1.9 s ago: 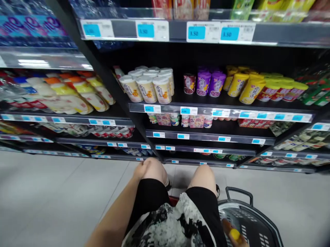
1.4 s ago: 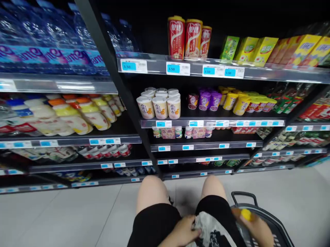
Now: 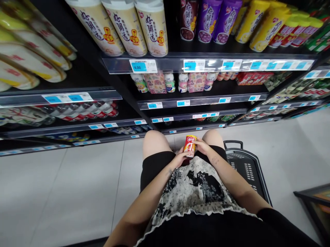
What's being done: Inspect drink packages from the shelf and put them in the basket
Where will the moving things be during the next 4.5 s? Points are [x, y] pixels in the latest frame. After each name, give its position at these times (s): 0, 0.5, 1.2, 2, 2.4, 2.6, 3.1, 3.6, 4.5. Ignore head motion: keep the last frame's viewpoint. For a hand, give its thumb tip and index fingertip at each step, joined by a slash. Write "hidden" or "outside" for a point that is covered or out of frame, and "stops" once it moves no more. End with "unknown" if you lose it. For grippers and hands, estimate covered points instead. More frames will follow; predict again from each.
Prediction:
red and yellow can with yellow lid: [190, 146] [188, 147] [190, 147] [193, 152] [192, 153] [190, 151] stops
left hand: [193, 152]/[190, 147] [190, 158]/[188, 146] [184, 148]/[186, 147] [187, 147]/[194, 152] [190, 146]/[195, 150] [186, 144]/[195, 149] [184, 145]/[195, 151] stops
right hand: [191, 141]/[190, 138] [189, 145]/[188, 137] [189, 141]/[187, 143] [189, 139]/[187, 148] unknown

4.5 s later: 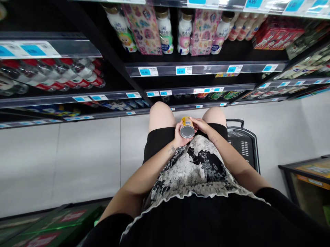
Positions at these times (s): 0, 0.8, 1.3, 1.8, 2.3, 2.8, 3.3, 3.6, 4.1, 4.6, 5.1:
left hand: [182, 121]/[193, 127] [182, 121]/[193, 127] [182, 121]/[193, 127] [182, 121]/[193, 127] [182, 121]/[193, 127] [182, 121]/[193, 127] [182, 121]/[193, 127] [182, 120]/[193, 127] [182, 120]/[193, 127] [196, 134]/[189, 122] [186, 136]/[181, 124]
right hand: [189, 117]/[192, 124] [189, 117]/[192, 124] [190, 117]/[193, 124] [190, 117]/[193, 125] [189, 117]/[192, 125] [189, 117]/[192, 125] [189, 117]/[192, 125] [189, 117]/[192, 124] [189, 117]/[192, 124] [196, 114]/[188, 123] [181, 132]/[185, 125]

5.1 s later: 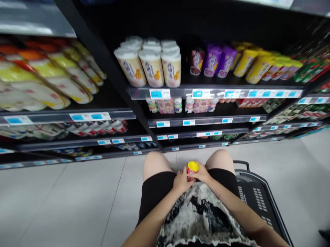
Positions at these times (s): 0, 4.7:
red and yellow can with yellow lid: [192, 171] outside
right hand: [188, 176]/[192, 168] outside

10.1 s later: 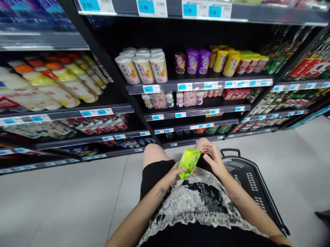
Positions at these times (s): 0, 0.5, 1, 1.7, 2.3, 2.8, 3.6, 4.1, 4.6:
green drink carton: [189, 163] [186, 167] [182, 173] [176, 170] [173, 170] [177, 168] [183, 166] [182, 165] [184, 160]
right hand: [202, 155]/[203, 147] [194, 163]/[193, 162] stops

